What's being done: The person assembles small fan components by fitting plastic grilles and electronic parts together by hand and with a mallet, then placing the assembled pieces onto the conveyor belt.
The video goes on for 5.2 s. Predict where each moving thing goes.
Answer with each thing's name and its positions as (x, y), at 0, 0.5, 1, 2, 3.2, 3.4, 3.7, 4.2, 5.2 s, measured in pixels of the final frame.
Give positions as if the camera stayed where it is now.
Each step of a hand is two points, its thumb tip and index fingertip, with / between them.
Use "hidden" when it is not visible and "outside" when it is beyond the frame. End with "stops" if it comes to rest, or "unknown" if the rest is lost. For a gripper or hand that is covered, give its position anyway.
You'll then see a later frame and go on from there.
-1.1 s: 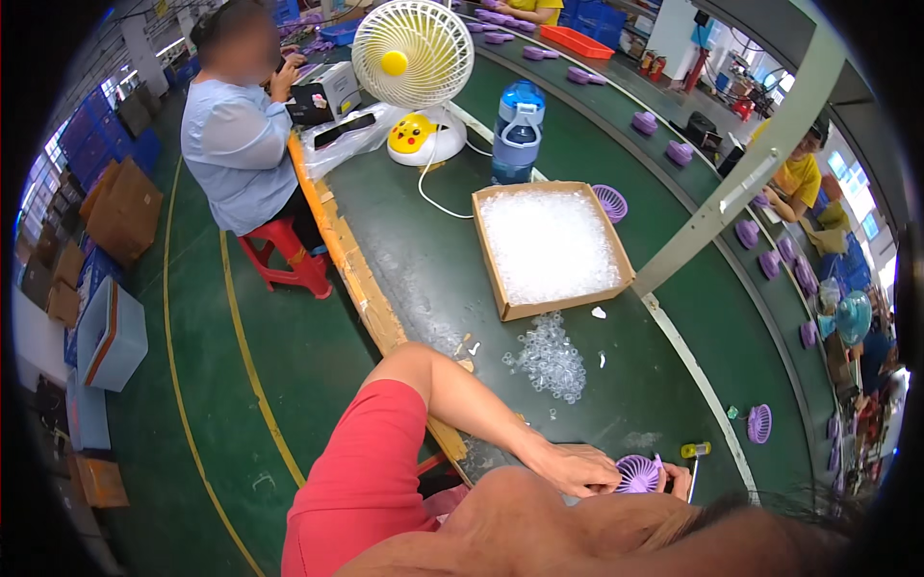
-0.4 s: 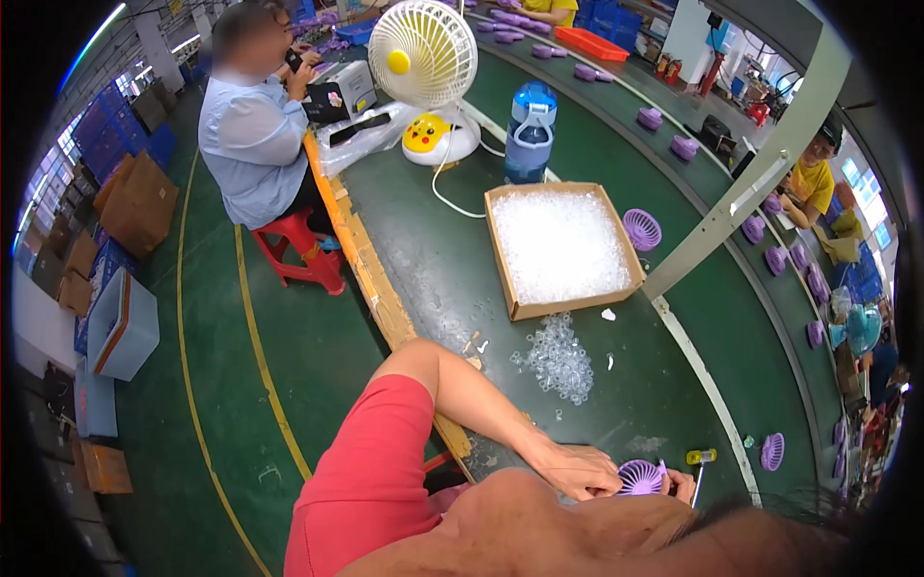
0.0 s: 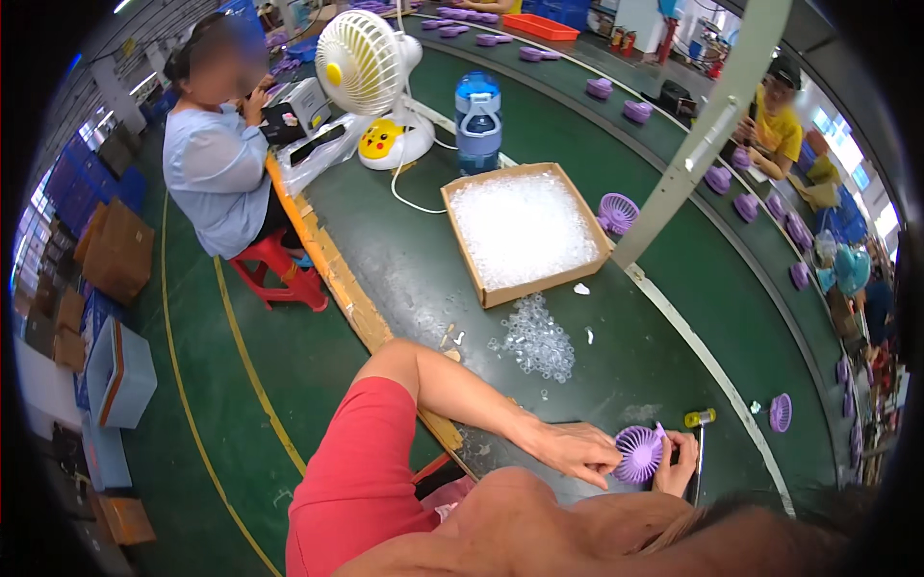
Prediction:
purple plastic fan grille: (638, 453) (608, 417) (613, 426) (615, 429) (616, 429) (616, 427) (613, 428) (626, 417) (630, 414)
left hand: (597, 489)/(594, 470) (644, 385)/(639, 380) (653, 388)/(651, 384) (653, 394)/(652, 389) (656, 395)/(654, 392) (656, 392)/(653, 390) (653, 393)/(653, 388) (645, 373)/(647, 371) (650, 382)/(657, 375)
right hand: (664, 439)/(666, 439) (640, 399)/(643, 397) (643, 408)/(646, 406) (645, 409)/(649, 407) (646, 409)/(651, 406) (645, 407)/(650, 405) (643, 408)/(648, 406) (657, 399)/(658, 394) (662, 399)/(663, 393)

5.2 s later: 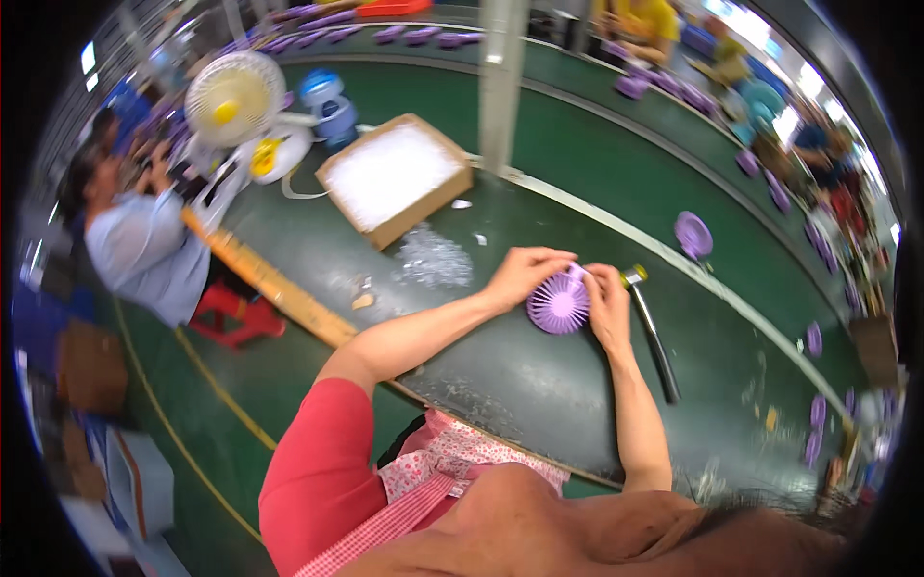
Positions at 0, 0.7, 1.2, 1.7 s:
purple plastic fan grille: (559, 301) (602, 320) (597, 316) (596, 315)
left hand: (562, 263)/(570, 256) (578, 288)/(584, 286) (576, 282)/(584, 281) (576, 279)/(583, 279)
right hand: (585, 276)/(585, 271) (593, 285)/(580, 290) (594, 286)/(579, 285) (592, 285)/(577, 283)

